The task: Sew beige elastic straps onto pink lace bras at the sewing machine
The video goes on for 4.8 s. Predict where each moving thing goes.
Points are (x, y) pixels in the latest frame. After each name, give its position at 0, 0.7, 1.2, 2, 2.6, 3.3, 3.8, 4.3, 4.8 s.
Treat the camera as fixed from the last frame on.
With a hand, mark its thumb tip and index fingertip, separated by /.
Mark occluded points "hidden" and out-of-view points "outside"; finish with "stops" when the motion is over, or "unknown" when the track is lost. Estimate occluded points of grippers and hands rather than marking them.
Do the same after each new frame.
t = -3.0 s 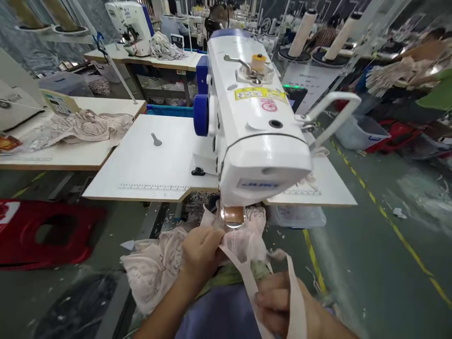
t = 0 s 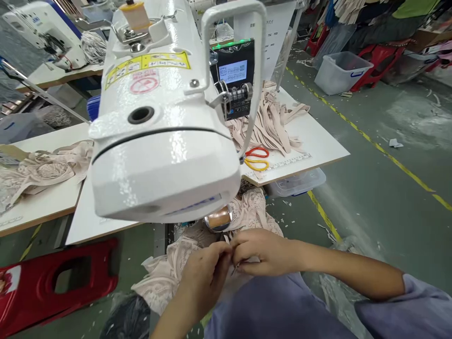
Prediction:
pink lace bra: (244, 226) (245, 224) (242, 223) (237, 257) (238, 257) (235, 241) (227, 239) (243, 237) (269, 228)
beige elastic strap: (227, 241) (229, 251) (228, 253) (237, 235) (234, 238) (225, 220) (229, 219) hidden hidden
left hand: (225, 253)/(233, 256) (223, 249)/(225, 258) (223, 247)/(228, 251) (225, 248)/(230, 245) (225, 239)/(228, 246) (206, 234)/(217, 220) (200, 230)/(218, 219) (214, 231)/(219, 212) (215, 232)/(216, 212)
right hand: (239, 268)/(237, 272) (234, 263)/(240, 269) (231, 258)/(232, 269) (235, 238)/(233, 246) (231, 240)/(228, 245) (221, 214)/(224, 219) (229, 219)/(223, 209) (227, 206)/(213, 198) (224, 202)/(211, 197)

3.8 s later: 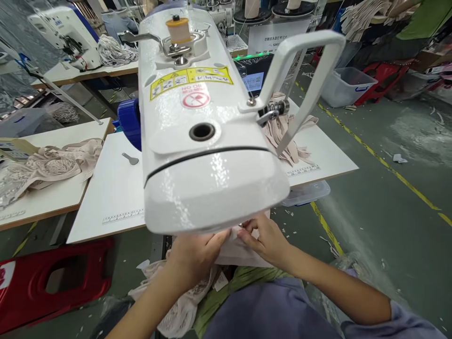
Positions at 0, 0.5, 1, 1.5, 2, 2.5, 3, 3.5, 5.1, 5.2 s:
pink lace bra: (237, 250) (254, 249) (280, 241) (274, 244) (251, 242) (239, 278) (209, 278) (226, 259) (246, 259) (246, 262)
beige elastic strap: (239, 229) hidden hidden hidden hidden (224, 244) (214, 250) (210, 248) (219, 268) (216, 269)
left hand: (209, 239)/(227, 228) (223, 240)/(229, 221) (223, 241)/(225, 221) (220, 244)/(222, 221) (215, 242)/(212, 234) (213, 268)/(221, 276) (181, 264)/(180, 271) (204, 248)/(208, 253) (219, 246)/(222, 257) (214, 246)/(219, 255)
right hand: (239, 229)/(233, 218) (236, 215)/(222, 205) (234, 211)/(221, 205) (237, 212)/(222, 202) (236, 215)/(227, 197) (228, 291)/(231, 290) (194, 259)/(199, 259) (221, 276)/(220, 275) unknown

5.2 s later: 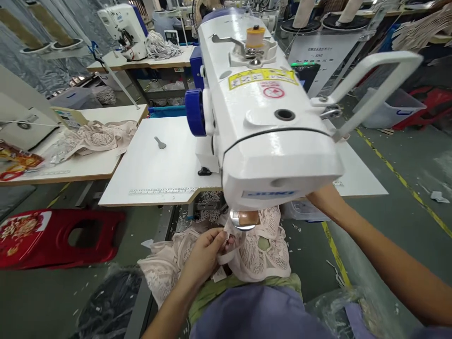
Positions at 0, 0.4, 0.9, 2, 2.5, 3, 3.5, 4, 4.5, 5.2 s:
pink lace bra: (258, 252) (250, 249) (250, 251) (253, 245) (265, 247) (276, 261) (268, 239) (271, 237) (274, 235) (267, 229)
beige elastic strap: (229, 252) (229, 253) (231, 255) (230, 251) (232, 242) (274, 228) hidden hidden hidden hidden
red and yellow scissors: hidden (271, 262) (263, 256) (274, 258) (295, 168) stops
left hand: (231, 231)/(232, 242) (232, 229)/(234, 237) (232, 234)/(233, 246) (226, 229)/(230, 237) (229, 234)/(234, 235) (262, 237)/(263, 255) (243, 229)/(242, 217) (238, 225)/(242, 212) (238, 224)/(237, 212) (243, 221)/(241, 217)

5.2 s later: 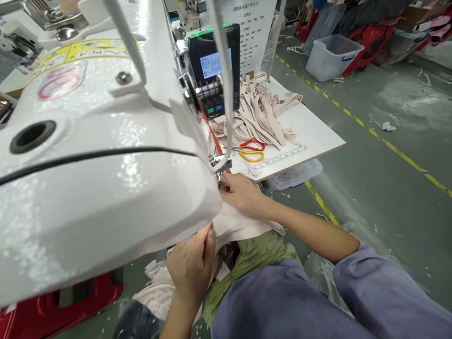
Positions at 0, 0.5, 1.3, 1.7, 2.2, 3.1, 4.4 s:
pink lace bra: (237, 228) (240, 224) (244, 239) (243, 240) (244, 253) (260, 260) (249, 282)
beige elastic strap: hidden hidden (268, 268) (266, 268) (191, 251) hidden hidden
left hand: (209, 230)/(210, 224) (218, 232)/(218, 225) (232, 256)/(238, 255) (220, 252)/(229, 253) (215, 263)/(214, 253) (255, 256)/(253, 264) (239, 251)/(229, 274)
right hand: (211, 191)/(211, 191) (217, 188)/(220, 190) (248, 286)/(246, 292) (249, 283)/(245, 292) (279, 230)/(286, 237) (237, 123)/(239, 130) (244, 229)/(245, 234)

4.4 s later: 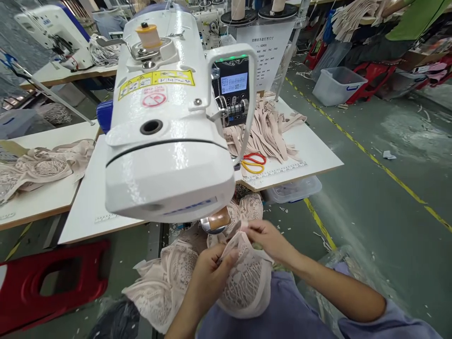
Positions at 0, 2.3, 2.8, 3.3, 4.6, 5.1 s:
pink lace bra: (244, 278) (232, 262) (234, 258) (237, 239) (236, 238) (246, 240)
left hand: (237, 247)/(225, 269) (215, 227)/(219, 219) (215, 226)/(219, 219) (212, 233)/(217, 231) (231, 234)/(224, 216) (229, 232)/(224, 211)

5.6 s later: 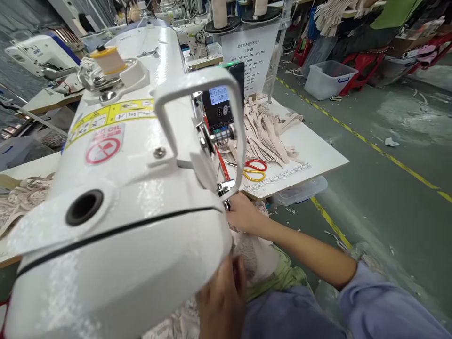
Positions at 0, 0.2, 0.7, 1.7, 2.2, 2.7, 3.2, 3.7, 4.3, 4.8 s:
pink lace bra: (253, 259) (246, 258) (235, 264) (240, 273) (240, 288) (237, 263) (242, 286) (232, 279) (212, 280) (215, 281)
beige elastic strap: hidden hidden (218, 234) (235, 239) (165, 277) (136, 293) (216, 272) (240, 293) (225, 274) (233, 281)
left hand: (233, 258)/(229, 237) (222, 263)/(209, 243) (193, 254)/(201, 244) (196, 252)/(202, 249) (93, 265)/(75, 285) (117, 270)/(122, 282) (223, 277)/(223, 288) (247, 309)/(249, 272) (220, 282)/(227, 285) (227, 290)/(231, 286)

